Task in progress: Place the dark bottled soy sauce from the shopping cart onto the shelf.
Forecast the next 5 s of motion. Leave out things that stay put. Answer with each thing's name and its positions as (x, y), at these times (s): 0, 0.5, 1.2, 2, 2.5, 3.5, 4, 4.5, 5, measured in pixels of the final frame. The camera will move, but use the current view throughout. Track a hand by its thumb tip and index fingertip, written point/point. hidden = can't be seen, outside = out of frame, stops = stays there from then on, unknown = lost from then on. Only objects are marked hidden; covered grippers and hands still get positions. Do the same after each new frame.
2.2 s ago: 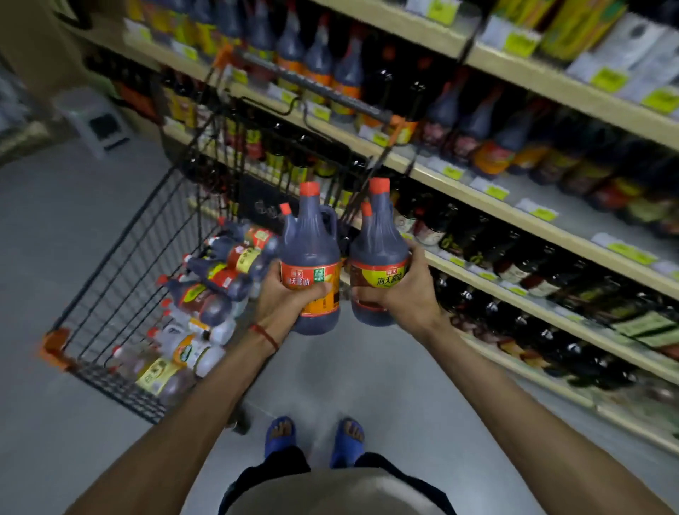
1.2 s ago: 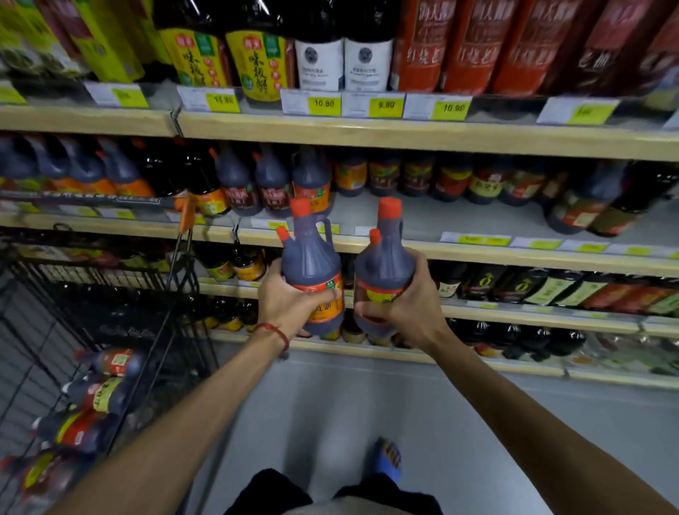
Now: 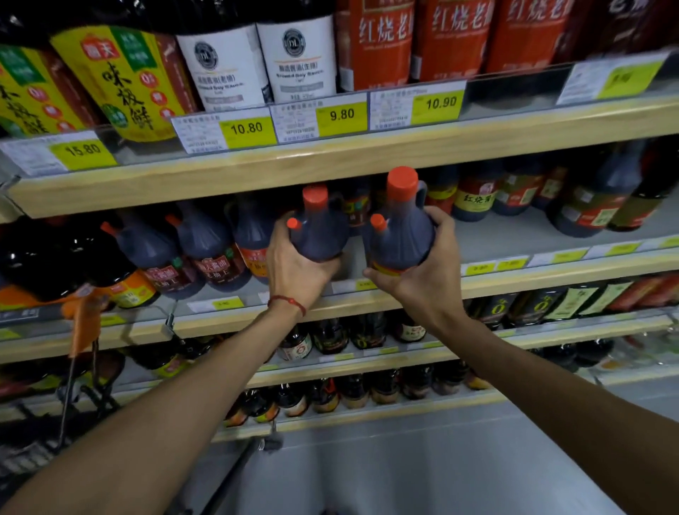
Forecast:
soy sauce jug with yellow and brown label: (399, 231) (399, 229) (404, 260) (384, 220) (367, 215) (368, 217) (368, 217) (368, 216) (362, 215)
left hand: (345, 254)/(301, 218) (344, 252)/(309, 224) (416, 320)/(386, 261) (364, 253)/(350, 212) (359, 247)/(343, 218) (314, 256)/(289, 239) (313, 257)/(290, 243) (366, 247)/(348, 228) (358, 246)/(340, 233)
right hand: (366, 270)/(419, 213) (364, 264)/(418, 209) (379, 297)/(413, 244) (372, 251)/(401, 207) (358, 235)/(380, 201) (329, 264)/(330, 238) (333, 265)/(329, 236) (376, 247)/(386, 222) (370, 245)/(382, 227)

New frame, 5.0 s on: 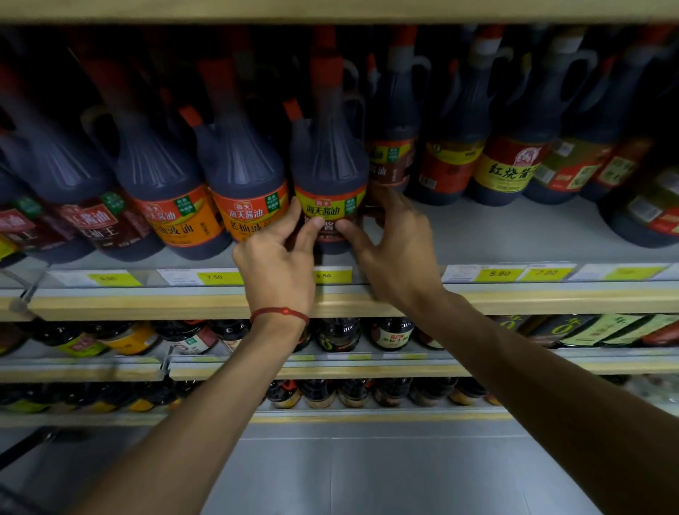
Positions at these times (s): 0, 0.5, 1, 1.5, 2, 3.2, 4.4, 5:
soy sauce jug with yellow and brown label: (330, 167) (327, 167) (329, 183) stops
left hand: (318, 216)/(295, 193) (309, 218)/(291, 199) (249, 314)/(248, 269) outside unknown
right hand: (339, 217)/(363, 193) (334, 221)/(360, 197) (305, 322)/(321, 293) outside unknown

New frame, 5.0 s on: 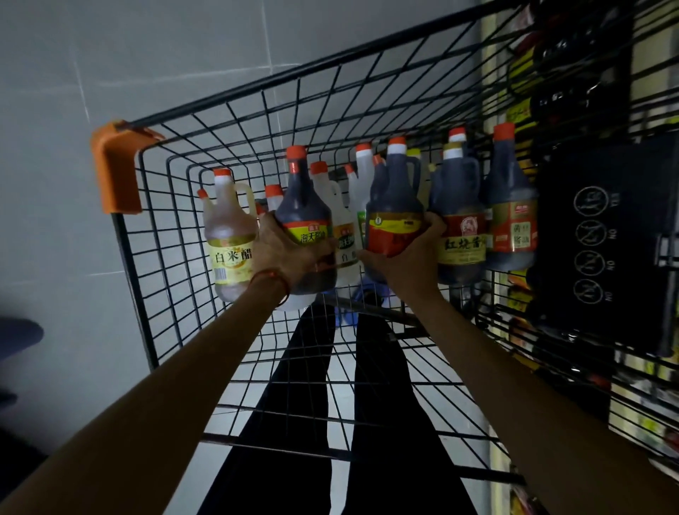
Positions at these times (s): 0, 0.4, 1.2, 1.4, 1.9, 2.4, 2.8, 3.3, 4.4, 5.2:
soy sauce jug with yellow and brown label: (306, 225) (306, 226) (343, 366) outside outside outside outside outside outside outside
soy sauce jug with white collar and red-yellow label: (394, 212) (394, 214) (478, 353) (568, 504) outside outside outside outside outside outside
left hand: (334, 243)/(285, 215) (332, 245)/(305, 224) (380, 419)/(339, 320) outside/(379, 416) outside outside outside outside outside outside
right hand: (358, 255)/(419, 213) (359, 257)/(405, 219) (409, 430)/(457, 355) outside/(534, 482) outside outside outside outside outside outside

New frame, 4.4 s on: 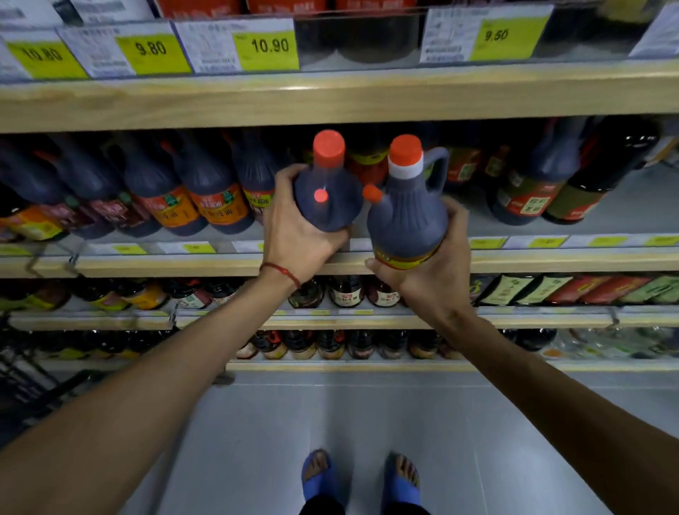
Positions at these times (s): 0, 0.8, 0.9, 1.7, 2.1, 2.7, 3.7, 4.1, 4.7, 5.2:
soy sauce jug with yellow and brown label: (327, 193) (333, 178) (329, 177) (333, 178) (333, 178) (333, 178) (333, 178) (322, 175) (320, 170) (319, 169)
soy sauce jug with white collar and red-yellow label: (406, 212) (408, 197) (406, 195) (413, 213) (412, 220) (393, 184) (381, 169) stops
left hand: (351, 227)/(307, 174) (355, 209)/(317, 159) (352, 201)/(315, 154) (358, 258)/(366, 210) (414, 285)/(393, 229) (370, 218)/(357, 174) (331, 221)/(320, 200) (320, 208)/(296, 178) (317, 189)/(291, 160) (324, 175)/(299, 148)
right hand: (373, 263)/(426, 207) (371, 237)/(429, 188) (370, 235)/(427, 185) (373, 248)/(429, 201) (413, 265)/(425, 206) (378, 218)/(411, 171) (382, 230)/(383, 213) (341, 222)/(347, 184) (330, 216)/(336, 192) (323, 219)/(336, 185)

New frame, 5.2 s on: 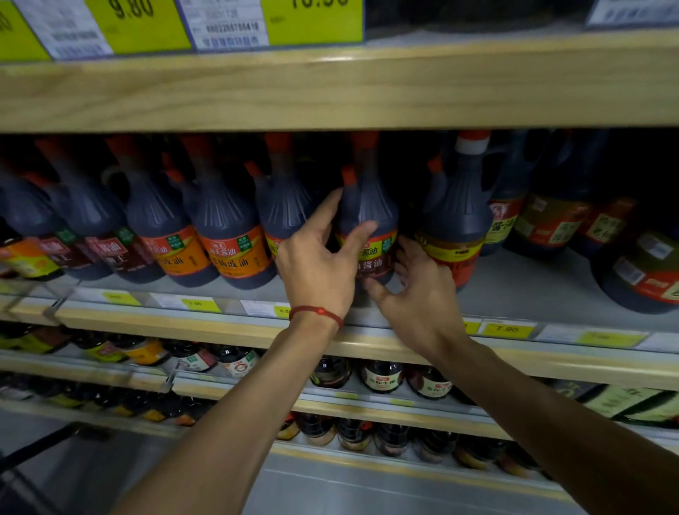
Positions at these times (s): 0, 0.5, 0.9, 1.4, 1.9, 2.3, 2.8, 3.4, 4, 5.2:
soy sauce jug with white collar and red-yellow label: (454, 218) (454, 218) (454, 218) (456, 217) (446, 217) (439, 217) (438, 216) (436, 236) (436, 236) hidden
left hand: (372, 222)/(341, 187) (367, 230)/(338, 187) (406, 273)/(398, 248) (467, 246)/(414, 188) (438, 255)/(415, 215) (428, 260)/(400, 239) (431, 278)/(401, 252) (328, 439)/(310, 377) unknown
right hand: (365, 280)/(385, 237) (373, 273)/(393, 237) (447, 284)/(469, 269) (446, 281)/(467, 229) (438, 283)/(461, 231) (453, 266)/(460, 230) (449, 271)/(457, 230) (386, 441)/(408, 375) unknown

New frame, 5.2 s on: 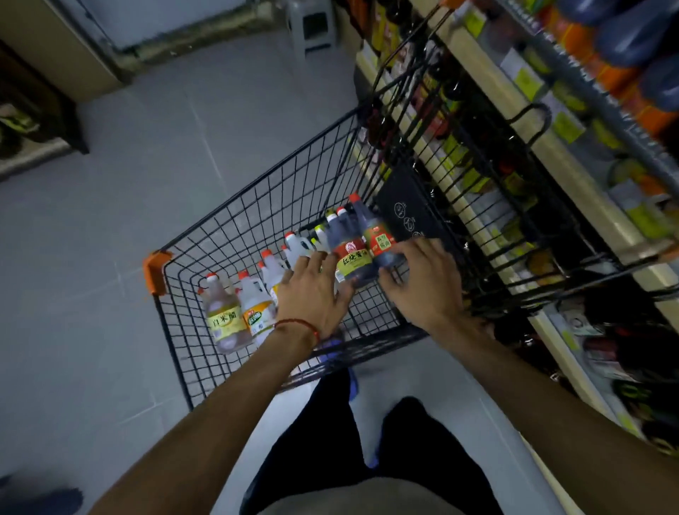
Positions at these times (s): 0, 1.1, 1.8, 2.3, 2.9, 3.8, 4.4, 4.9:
soy sauce jug with gold cap: (349, 250) (344, 247) (324, 262) (325, 262) (325, 262) (342, 264) (472, 416) outside
soy sauce jug with olive-gold and red label: (376, 233) (372, 230) (370, 233) (363, 236) (353, 239) (408, 262) (573, 456) outside
left hand: (350, 278)/(332, 258) (362, 254)/(327, 244) (344, 264)/(311, 268) (345, 265)/(311, 270) (346, 262)/(312, 270) (360, 286)/(336, 261) (498, 476)/(464, 394) outside
right hand: (387, 272)/(397, 259) (374, 254)/(379, 236) (366, 264)/(385, 228) (365, 265)/(380, 224) (351, 260)/(366, 234) (379, 293)/(416, 260) outside/(612, 475) outside

